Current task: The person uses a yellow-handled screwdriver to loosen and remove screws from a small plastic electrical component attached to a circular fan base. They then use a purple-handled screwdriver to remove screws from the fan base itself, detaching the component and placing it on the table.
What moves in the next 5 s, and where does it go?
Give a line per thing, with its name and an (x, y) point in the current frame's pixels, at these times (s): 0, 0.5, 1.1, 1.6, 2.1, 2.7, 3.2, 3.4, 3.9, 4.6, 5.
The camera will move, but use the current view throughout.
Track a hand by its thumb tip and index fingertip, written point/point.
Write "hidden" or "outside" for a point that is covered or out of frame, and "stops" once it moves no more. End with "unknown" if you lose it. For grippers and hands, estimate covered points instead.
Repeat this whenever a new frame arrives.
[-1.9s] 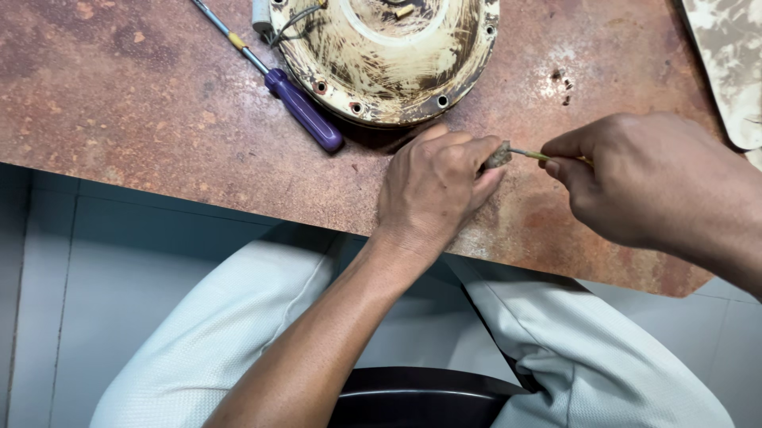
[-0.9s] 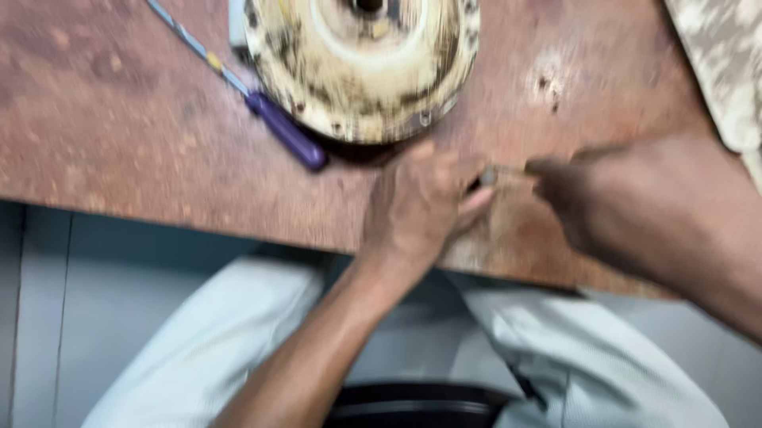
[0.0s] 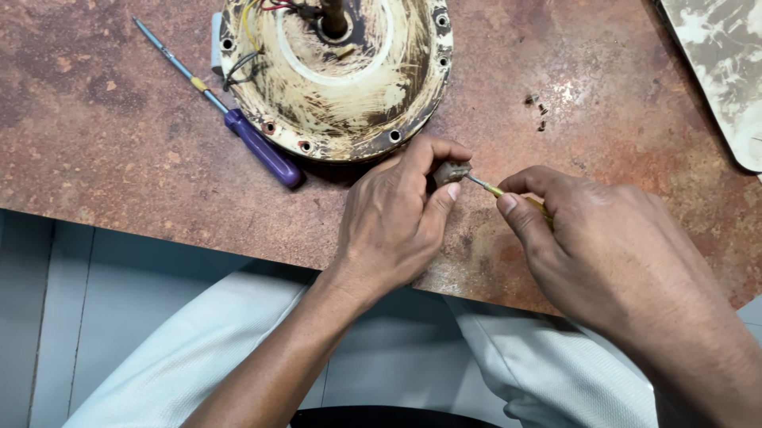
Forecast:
yellow-handled screwdriver: (514, 201) (516, 177) (534, 159) (519, 175) (493, 178) (481, 173) (495, 175) (500, 172) (513, 176) stops
small grey plastic terminal block: (451, 172) (454, 150) (449, 147) (451, 145) (445, 144) (442, 143) (452, 151) (453, 153) (455, 163) (459, 168) (453, 164)
left hand: (458, 181)/(456, 152) (461, 172)/(461, 120) (455, 162)/(460, 124) (463, 167)/(455, 125) (456, 169)/(454, 112) (455, 157)/(451, 114) (442, 166)/(452, 119) (441, 170)/(454, 121) (466, 180)/(463, 137) (470, 189)/(465, 141) (463, 182)/(459, 140)
right hand: (509, 202)/(520, 190) (540, 181)/(541, 200) (551, 157)/(539, 188) (538, 174)/(532, 196) (499, 193)/(508, 182) (485, 175)/(461, 192) (503, 181)/(479, 194) (506, 176)/(487, 189) (520, 174)/(508, 180) (514, 187)/(517, 178) (516, 184)/(519, 166)

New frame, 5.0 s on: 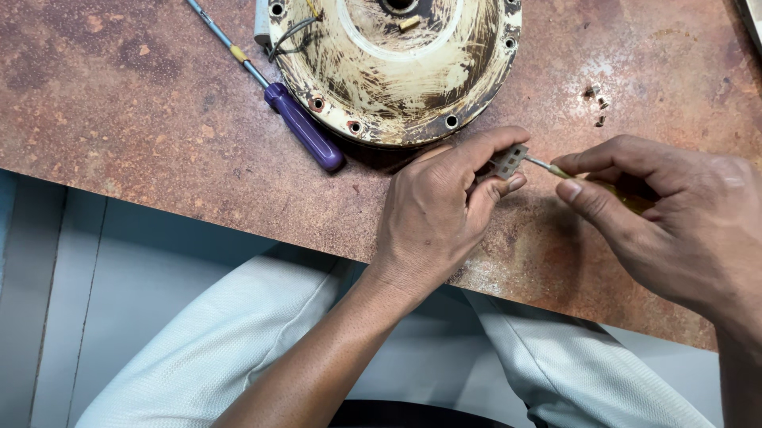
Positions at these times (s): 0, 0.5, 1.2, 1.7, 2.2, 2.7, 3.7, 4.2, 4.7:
yellow-handled screwdriver: (567, 177) (557, 182) (545, 188) (549, 187) (552, 185) (612, 117) (498, 150) (648, 94) (708, 83)
small grey plastic terminal block: (508, 160) (507, 168) (511, 181) (513, 181) (518, 179) (503, 129) (447, 156) (461, 154) (476, 163)
left hand: (518, 181)/(519, 135) (502, 189)/(508, 144) (507, 201)/(519, 157) (506, 199)/(521, 157) (510, 199)/(526, 154) (507, 145)/(513, 95) (456, 189)/(459, 126) (476, 175)/(477, 136) (475, 188)/(479, 142)
right hand: (570, 188)/(573, 170) (570, 188)/(569, 176) (557, 198)/(568, 196) (556, 197)/(570, 198) (564, 195)/(572, 188) (637, 140)/(640, 134) (480, 168)/(499, 151) (631, 100)/(635, 110) (683, 102)/(671, 91)

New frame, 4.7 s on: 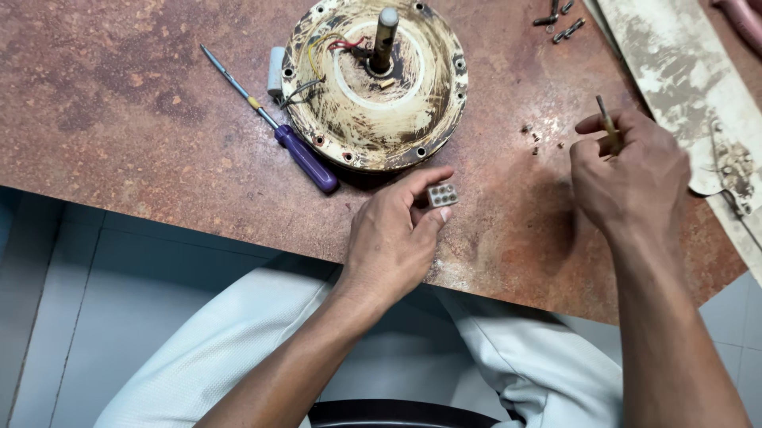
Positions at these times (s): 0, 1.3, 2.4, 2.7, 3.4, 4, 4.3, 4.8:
yellow-handled screwdriver: (613, 134) (493, 161) (502, 174) (517, 171) (626, 151) (552, 157) (535, 165) (527, 166)
small grey plastic terminal block: (442, 195) hidden (242, 131) stops
purple-handled screwdriver: (283, 133) (283, 133) (283, 133) (283, 133) (283, 133) (283, 133) (283, 133) (304, 164)
small yellow wire sleeve: (387, 83) (387, 83) (451, 167) (461, 169) (567, 149) hidden hidden hidden
left hand: (443, 216)/(445, 179) (294, 132)/(283, 115) (446, 161)/(438, 152) (453, 170)/(448, 147) (279, 116)/(239, 47) (272, 124)/(255, 46) (273, 120)/(274, 51) (290, 114)/(256, 14)
right hand: (597, 148)/(589, 140) (495, 173)/(490, 141) (462, 180)/(464, 158) (476, 172)/(474, 176) (585, 150)/(588, 148) (534, 151)/(541, 136) (515, 157)/(521, 139) (505, 163)/(512, 143)

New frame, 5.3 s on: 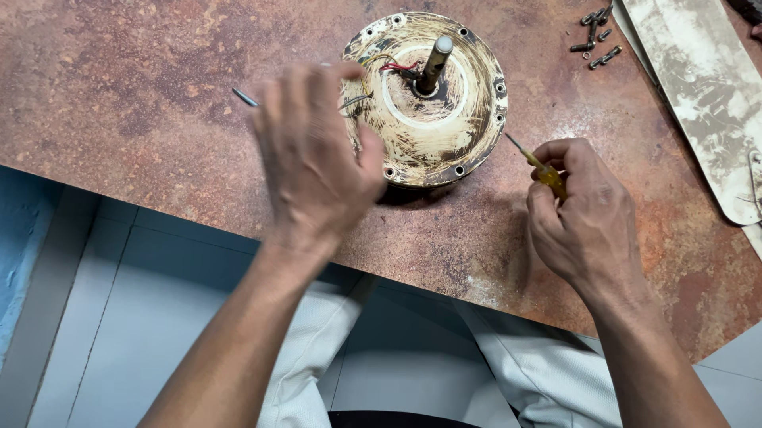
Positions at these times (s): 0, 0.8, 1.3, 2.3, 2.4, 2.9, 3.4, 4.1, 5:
yellow-handled screwdriver: (543, 172) (484, 177) (483, 179) (504, 164) (490, 158) (512, 161) (556, 139) (592, 140) (509, 205)
small grey plastic terminal block: (285, 143) (285, 143) (285, 143) (285, 143) hidden hidden hidden (281, 140) (436, 159)
purple-handled screwdriver: (252, 103) (252, 103) (252, 103) (252, 103) (252, 103) (335, 163) (283, 119) (256, 131) (346, 163)
round cream fan motor base: (419, 99) (419, 99) (422, 105) (433, 107) stops
left hand: (352, 123)/(350, 82) (413, 175)/(415, 132) (409, 176)/(420, 121) (391, 127)/(396, 138) (368, 122)/(378, 127) (328, 176)/(335, 156) (293, 113)/(293, 106) (264, 145)/(255, 139) (385, 150)/(365, 154)
right hand: (545, 183)/(545, 163) (489, 173)/(503, 174) (490, 174)/(508, 184) (518, 171)/(511, 155) (508, 173)/(502, 148) (528, 170)/(525, 142) (569, 147)/(560, 129) (558, 153)/(562, 132) (477, 190)/(464, 210)

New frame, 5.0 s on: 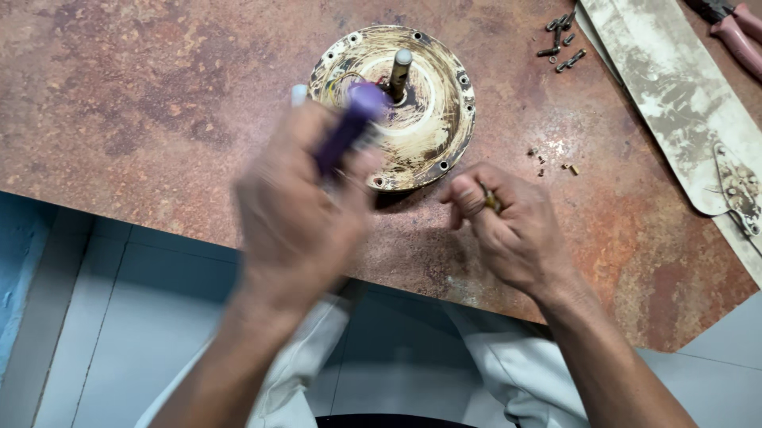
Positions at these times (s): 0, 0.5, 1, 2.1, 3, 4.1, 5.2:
yellow-handled screwdriver: (491, 200) (557, 176) (619, 163) (474, 159) (493, 179) (509, 159) (439, 249)
small grey plastic terminal block: (422, 159) (513, 166) (602, 148) (596, 138) stops
purple-handled screwdriver: (326, 164) (418, 200) (300, 156) (269, 147) (271, 142) (230, 134) (228, 140)
round cream fan motor base: (393, 107) (393, 107) (393, 107) (387, 113) (379, 123) (380, 120) (368, 124)
left hand: (365, 151)/(346, 155) (443, 199)/(421, 185) (331, 133)/(316, 140) (305, 142)/(285, 134) (304, 142)/(283, 128) (236, 142)/(217, 96) (381, 92)/(367, 99)
right hand: (459, 186)/(448, 207) (512, 186)/(504, 185) (586, 150)/(597, 144) (452, 165)/(455, 160) (497, 190)/(488, 171) (504, 167)/(496, 146) (399, 265)/(406, 282)

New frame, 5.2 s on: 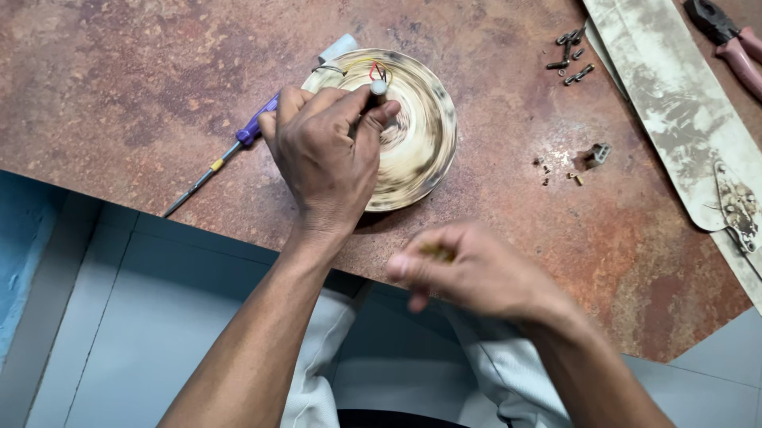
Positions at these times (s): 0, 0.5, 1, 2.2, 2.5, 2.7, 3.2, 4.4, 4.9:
yellow-handled screwdriver: (438, 253) (497, 201) (511, 192) (508, 185) (505, 187) (515, 177) (520, 198) (485, 191) (474, 177)
round cream fan motor base: (375, 130) (384, 140) (383, 144) (390, 152) (389, 154) (390, 151) (392, 149) (399, 148) (389, 140)
left hand: (390, 99)/(376, 105) (406, 114)/(383, 110) (404, 117)/(383, 113) (415, 131)/(389, 124) (416, 133)/(391, 121) (420, 137)/(390, 120) (420, 136)/(388, 117) (427, 136)/(391, 136) (423, 127)/(392, 125)
right hand: (398, 267)/(404, 284) (465, 203)/(461, 221) (477, 191)/(475, 211) (505, 199)/(494, 186) (500, 195)/(494, 182) (509, 181)/(501, 172) (512, 199)/(517, 192) (512, 184)/(516, 201) (509, 168)/(520, 178)

